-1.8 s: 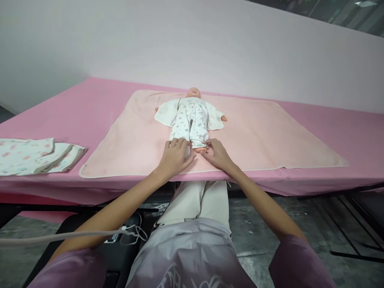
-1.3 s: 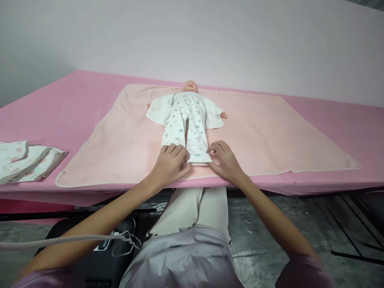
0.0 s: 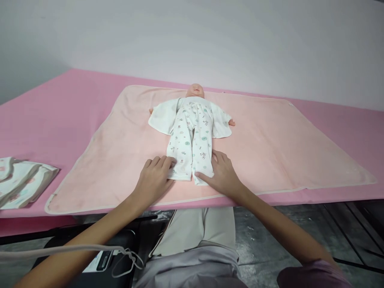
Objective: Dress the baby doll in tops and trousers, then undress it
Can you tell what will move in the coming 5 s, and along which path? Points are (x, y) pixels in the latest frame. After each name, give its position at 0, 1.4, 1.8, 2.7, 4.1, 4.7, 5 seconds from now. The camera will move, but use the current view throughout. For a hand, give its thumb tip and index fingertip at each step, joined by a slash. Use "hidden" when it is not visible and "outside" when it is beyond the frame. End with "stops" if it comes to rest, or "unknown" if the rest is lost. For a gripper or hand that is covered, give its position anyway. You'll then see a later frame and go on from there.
white patterned baby trousers: (193, 130) (196, 124) (197, 121) (195, 122) (199, 138) stops
white patterned baby top: (164, 117) (164, 117) (164, 117) (164, 117) (169, 116) (196, 109) (197, 108)
left hand: (167, 174)/(173, 165) (185, 103)/(183, 105) (182, 113)/(182, 110) (186, 96)/(183, 100) (159, 125)/(149, 126) (180, 134)/(174, 129) (182, 133)/(176, 137)
right hand: (197, 170)/(205, 152) (206, 106)/(210, 110) (204, 117)/(208, 114) (204, 99)/(207, 102) (227, 131)/(234, 133) (216, 136)/(221, 134) (211, 129)/(217, 136)

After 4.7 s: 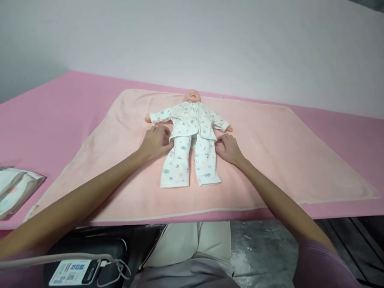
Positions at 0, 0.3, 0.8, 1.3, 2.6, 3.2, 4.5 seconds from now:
left hand: (175, 143)/(170, 137) (178, 142)/(171, 146) (185, 126)/(182, 125) (191, 123)/(191, 123) (196, 120)/(190, 124) (194, 123)/(189, 124) (192, 114)/(186, 114)
right hand: (213, 146)/(218, 144) (207, 139)/(214, 146) (194, 136)/(203, 136) (189, 126)/(193, 132) (194, 121)/(197, 121) (194, 122)/(196, 122) (192, 111)/(196, 108)

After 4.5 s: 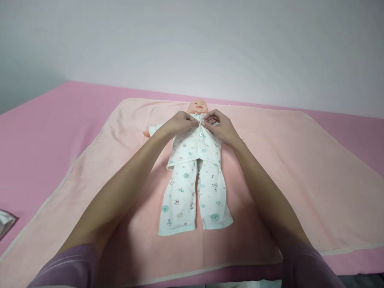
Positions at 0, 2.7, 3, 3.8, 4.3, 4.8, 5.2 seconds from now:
left hand: (199, 127)/(192, 127) (203, 123)/(197, 126) (201, 123)/(194, 127) (198, 133)/(197, 124) (198, 135)/(197, 124) (197, 130)/(197, 123) (200, 124)/(194, 128)
right hand: (200, 125)/(204, 120) (201, 120)/(205, 127) (201, 120)/(206, 127) (202, 160)/(199, 152) (201, 155)/(198, 157) (202, 156)/(201, 157) (206, 126)/(206, 126)

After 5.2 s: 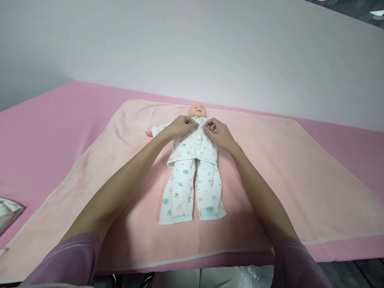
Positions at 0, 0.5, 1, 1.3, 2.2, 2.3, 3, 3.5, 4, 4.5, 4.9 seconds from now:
left hand: (199, 126)/(194, 129) (198, 133)/(197, 129) (198, 132)/(197, 125) (198, 131)/(197, 126) (201, 131)/(197, 130) (200, 128)/(195, 129) (198, 117)/(198, 119) (202, 120)/(198, 121) (199, 119)/(197, 119) stops
right hand: (205, 129)/(205, 128) (198, 132)/(201, 128) (200, 131)/(200, 129) (199, 130)/(199, 127) (198, 131)/(203, 127) (199, 129)/(203, 126) (196, 116)/(202, 118) (196, 121)/(202, 118) (198, 121)/(203, 119) (199, 120)/(202, 117) (200, 121)/(201, 120)

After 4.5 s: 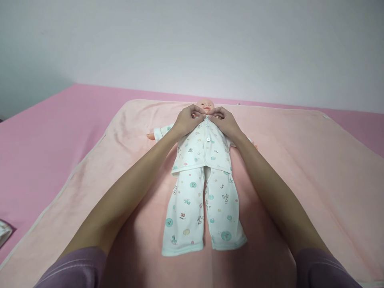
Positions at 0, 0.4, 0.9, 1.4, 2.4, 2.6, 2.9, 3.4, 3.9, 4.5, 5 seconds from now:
white patterned baby trousers: (203, 206) (203, 206) (203, 206) (203, 206) (203, 206) (203, 206) (203, 206) (203, 206) (208, 199) (212, 217) (207, 207)
left hand: (205, 117)/(204, 115) (205, 118)/(203, 114) (205, 118)/(204, 115) (203, 124)/(205, 115) (205, 123)/(204, 117) (205, 121)/(202, 116) (204, 124)/(205, 120) (187, 149)/(194, 135) (175, 175)/(172, 175) (211, 268)/(194, 221) (171, 269)/(159, 245)
right hand: (207, 118)/(210, 114) (208, 120)/(209, 118) (206, 119)/(208, 120) (206, 114)/(208, 121) (210, 117)/(212, 116) (216, 117)/(217, 116) (229, 143)/(230, 141) (233, 181)/(233, 174) (236, 189)/(235, 194) (228, 237)/(224, 218) (246, 259)/(252, 258)

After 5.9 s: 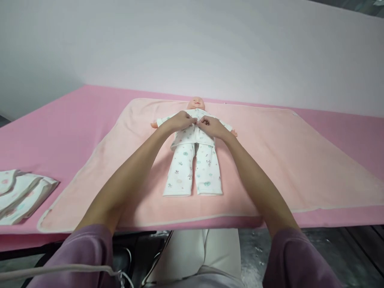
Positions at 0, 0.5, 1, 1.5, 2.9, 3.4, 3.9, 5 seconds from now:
left hand: (198, 122)/(190, 126) (199, 127)/(194, 130) (198, 128)/(194, 127) (198, 127)/(195, 127) (196, 117)/(192, 119) (196, 111)/(191, 114) unknown
right hand: (198, 124)/(201, 127) (198, 125)/(199, 129) (197, 126)/(199, 129) (195, 126)/(201, 126) (196, 117)/(200, 119) (198, 109)/(202, 113) (193, 109)/(199, 113) (198, 110)/(200, 113)

